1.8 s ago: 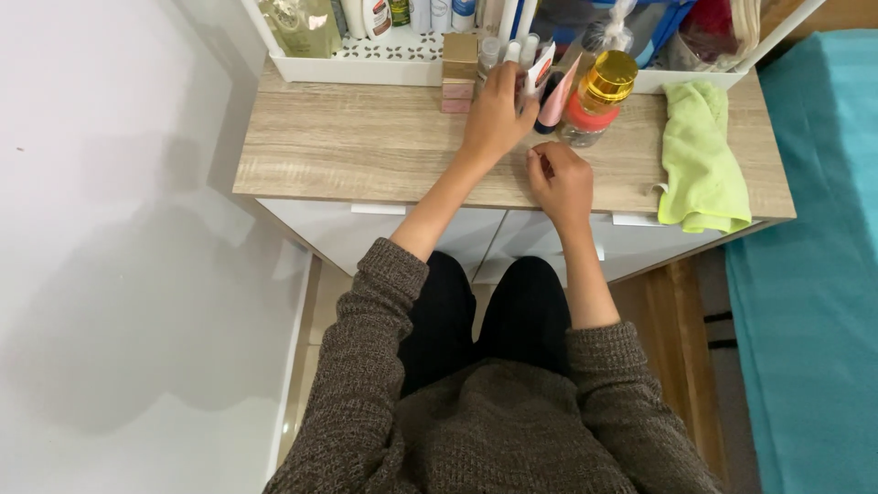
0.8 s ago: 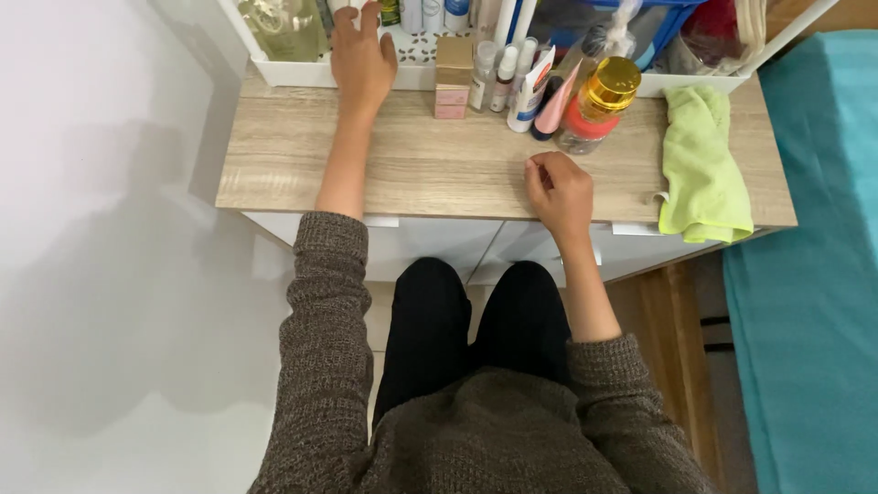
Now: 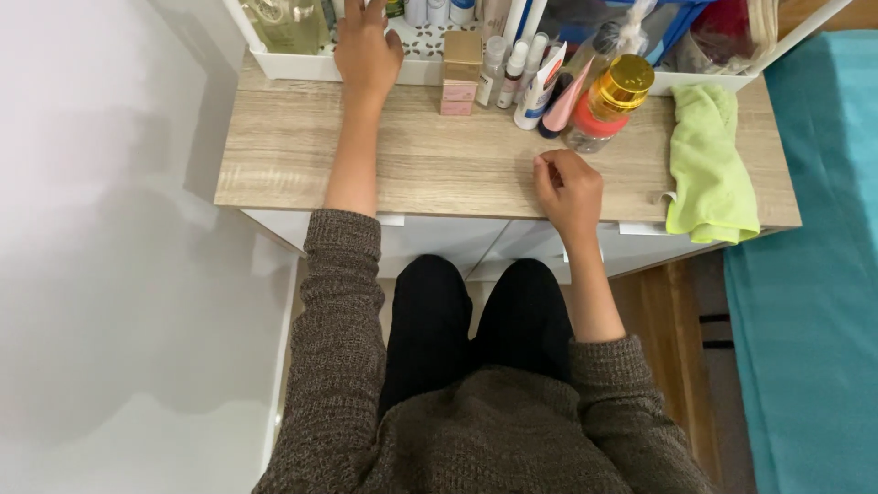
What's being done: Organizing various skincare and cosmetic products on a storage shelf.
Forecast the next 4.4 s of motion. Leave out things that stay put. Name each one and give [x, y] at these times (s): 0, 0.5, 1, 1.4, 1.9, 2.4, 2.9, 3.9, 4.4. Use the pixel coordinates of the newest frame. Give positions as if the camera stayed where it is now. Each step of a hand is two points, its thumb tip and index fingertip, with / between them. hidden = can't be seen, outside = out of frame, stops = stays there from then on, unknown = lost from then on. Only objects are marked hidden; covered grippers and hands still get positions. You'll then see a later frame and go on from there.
small white Palmer's bottle: [368, 5] [393, 48] [453, 98] stops
lilac bottle with gold pump: [416, 11] [416, 11] [416, 11] [416, 11] [416, 11] outside [451, 126] [517, 93] [518, 87]
left hand: [387, 31]/outside [404, 68]/[379, 43] [449, 121]/[438, 92] [451, 111]/[429, 76] outside outside [444, 120]/[416, 81] [524, 154]/[519, 119] [524, 159]/[514, 118]

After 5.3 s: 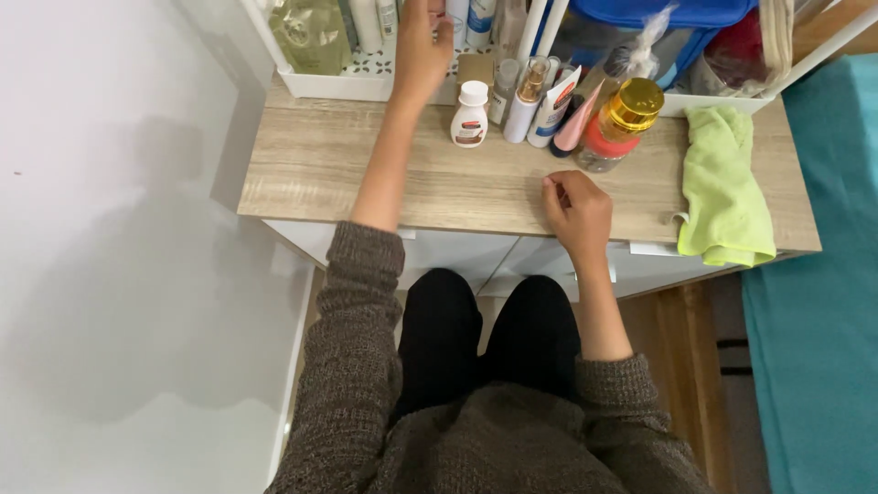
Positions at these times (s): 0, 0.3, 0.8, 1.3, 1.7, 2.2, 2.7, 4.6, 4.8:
lilac bottle with gold pump: [454, 19] outside [448, 4] [428, 107] [514, 136] [516, 129] [503, 116] stops
Palmer's Foot Magic tube: [480, 19] [480, 19] [480, 19] [480, 19] [480, 19] hidden hidden [426, 23] [444, 79]
left hand: [448, 19]/outside [458, 15]/outside [449, 5]/outside [443, 121]/[443, 98] [516, 163]/[532, 139] [521, 189]/[519, 175] [517, 184]/[507, 154] [401, 4]/[395, 4] [435, 33]/[428, 24]

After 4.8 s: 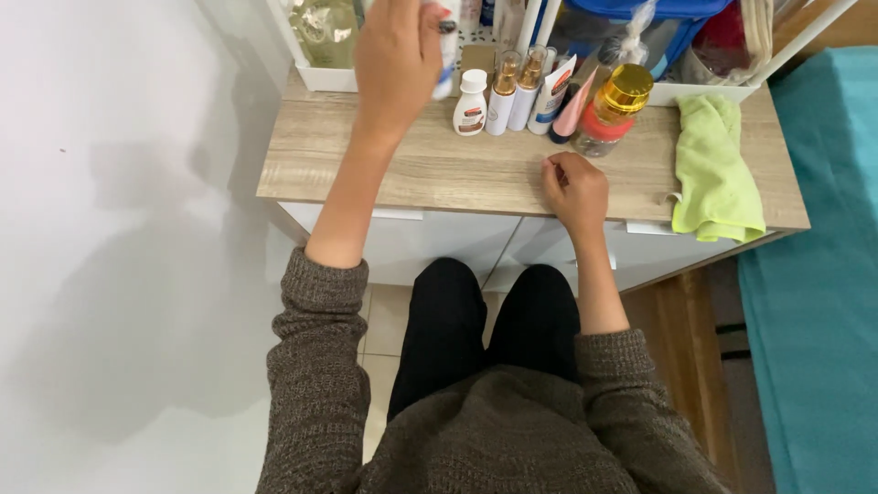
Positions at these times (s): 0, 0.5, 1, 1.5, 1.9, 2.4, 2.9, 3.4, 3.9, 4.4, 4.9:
Palmer's Foot Magic tube: [444, 48] [578, 125] [582, 125] [581, 127] [580, 122] [583, 121] [586, 122] [582, 129] stops
pale pink carton with gold band: [506, 22] [506, 22] [506, 22] [506, 22] [506, 22] [499, 24] [460, 25] [439, 111] [470, 128] stops
left hand: [435, 12]/[429, 3] [583, 100]/[579, 94] [530, 88]/[537, 68] [432, 22]/[423, 15] [478, 23]/outside [472, 17]/outside [466, 10]/outside [458, 105]/[427, 83] [471, 147]/[451, 103] [470, 147]/[443, 103] [342, 64]/[309, 23]
right hand: [546, 161]/[551, 164] [566, 152]/[574, 152] [565, 152]/[578, 157] [562, 155]/[593, 151] [564, 151]/[589, 149] [573, 151]/[590, 150] [573, 151]/[587, 149] [568, 156]/[583, 154] [568, 156]/[579, 155] [565, 159]/[574, 159] [562, 157]/[572, 156]

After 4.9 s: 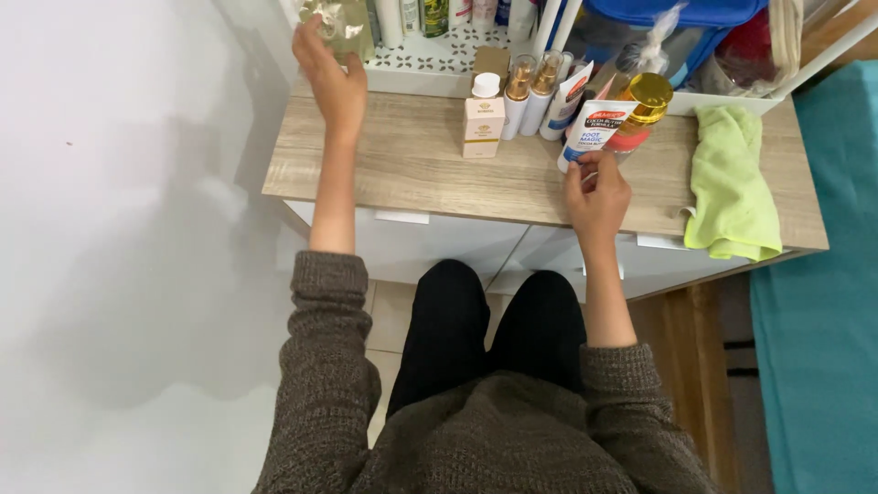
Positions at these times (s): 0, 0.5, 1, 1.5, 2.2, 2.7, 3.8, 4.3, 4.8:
yellowish spouted refill pouch: [340, 27] [347, 15] [387, 26] [399, 76] [706, 173] [668, 106] [670, 89] stops
white bottle with white cap: hidden hidden hidden [334, 37] [334, 37] [334, 37] [334, 37] [395, 62] [455, 87]
lime green cloth: [731, 185] [731, 185] [731, 185] [731, 185] [731, 185] [736, 185] [759, 174] stops
left hand: [356, 59]/[324, 17] [375, 38]/outside [370, 40]/[367, 16] [376, 96]/[368, 85] [510, 179]/[508, 163] [440, 166]/[424, 140] [429, 160]/[415, 132] unknown
right hand: [574, 163]/[584, 161] [573, 160]/[583, 160] [570, 158]/[579, 159] [574, 161]/[582, 163] [686, 185]/[711, 179] [669, 130]/[677, 122] [534, 184]/[540, 184] [525, 170]/[534, 173] [526, 165]/[534, 169]

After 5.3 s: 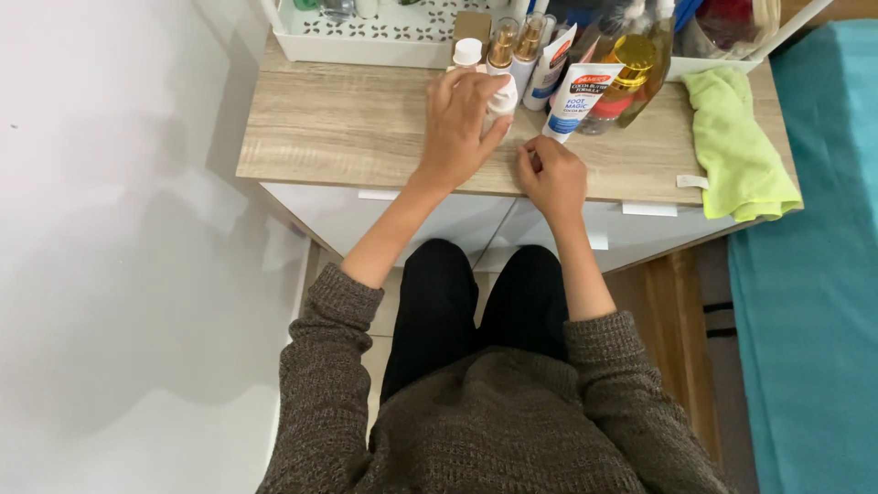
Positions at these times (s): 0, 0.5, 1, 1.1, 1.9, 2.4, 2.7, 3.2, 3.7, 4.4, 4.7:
clear bottle with yellow cap: [338, 10] [338, 10] [338, 10] [338, 10] [338, 10] [338, 10] outside [374, 5] [435, 38] [439, 45] [439, 45]
white bottle with black sprayer: [366, 8] [366, 8] [366, 8] [366, 8] [366, 8] [366, 8] [366, 8] [366, 8] [366, 8] [366, 8] outside
left hand: [507, 115]/[501, 74] [506, 96]/[506, 50] [452, 118]/[423, 61] [450, 115]/[421, 60] [423, 77]/[392, 18] outside outside outside [434, 54]/[426, 8] [396, 11]/outside [401, 26]/outside
right hand: [520, 148]/[528, 153] [519, 150]/[527, 155] [503, 155]/[514, 128] [503, 153]/[513, 124] [504, 149]/[510, 133] [510, 134]/[514, 134] [509, 134]/[514, 132] [509, 137]/[514, 139] stops

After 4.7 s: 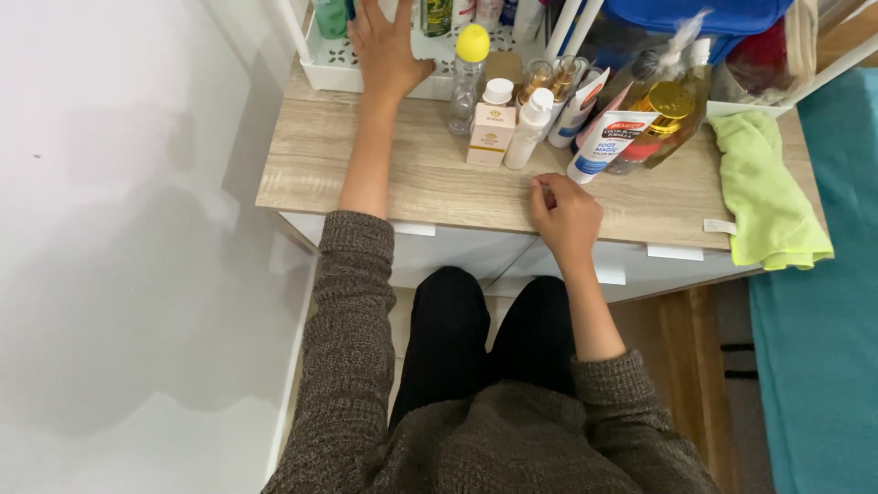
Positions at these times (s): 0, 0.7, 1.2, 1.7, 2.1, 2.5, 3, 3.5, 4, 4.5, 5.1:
white bottle with black sprayer: [391, 11] [369, 11] [526, 154] [565, 148] [567, 133] [576, 131] stops
slim white spray bottle: [413, 19] [413, 19] [413, 19] [413, 19] [413, 19] [413, 19] [413, 19] outside outside outside [439, 132]
left hand: [428, 60]/outside [391, 24]/outside [523, 182]/[549, 162] [521, 199]/[549, 188] [440, 140]/[452, 130] [438, 144]/[440, 134] [440, 138]/[440, 125] [425, 20]/outside [415, 17]/outside [422, 5]/outside [459, 143]/[427, 116]
right hand: [535, 182]/[540, 184] [538, 181]/[543, 182] [550, 182]/[549, 180] [548, 181]/[578, 165] [543, 186]/[548, 162] [538, 189]/[550, 151] [539, 182]/[544, 171] [538, 180]/[542, 177] [538, 180]/[542, 175] [538, 179]/[542, 175] [542, 185]/[546, 182]

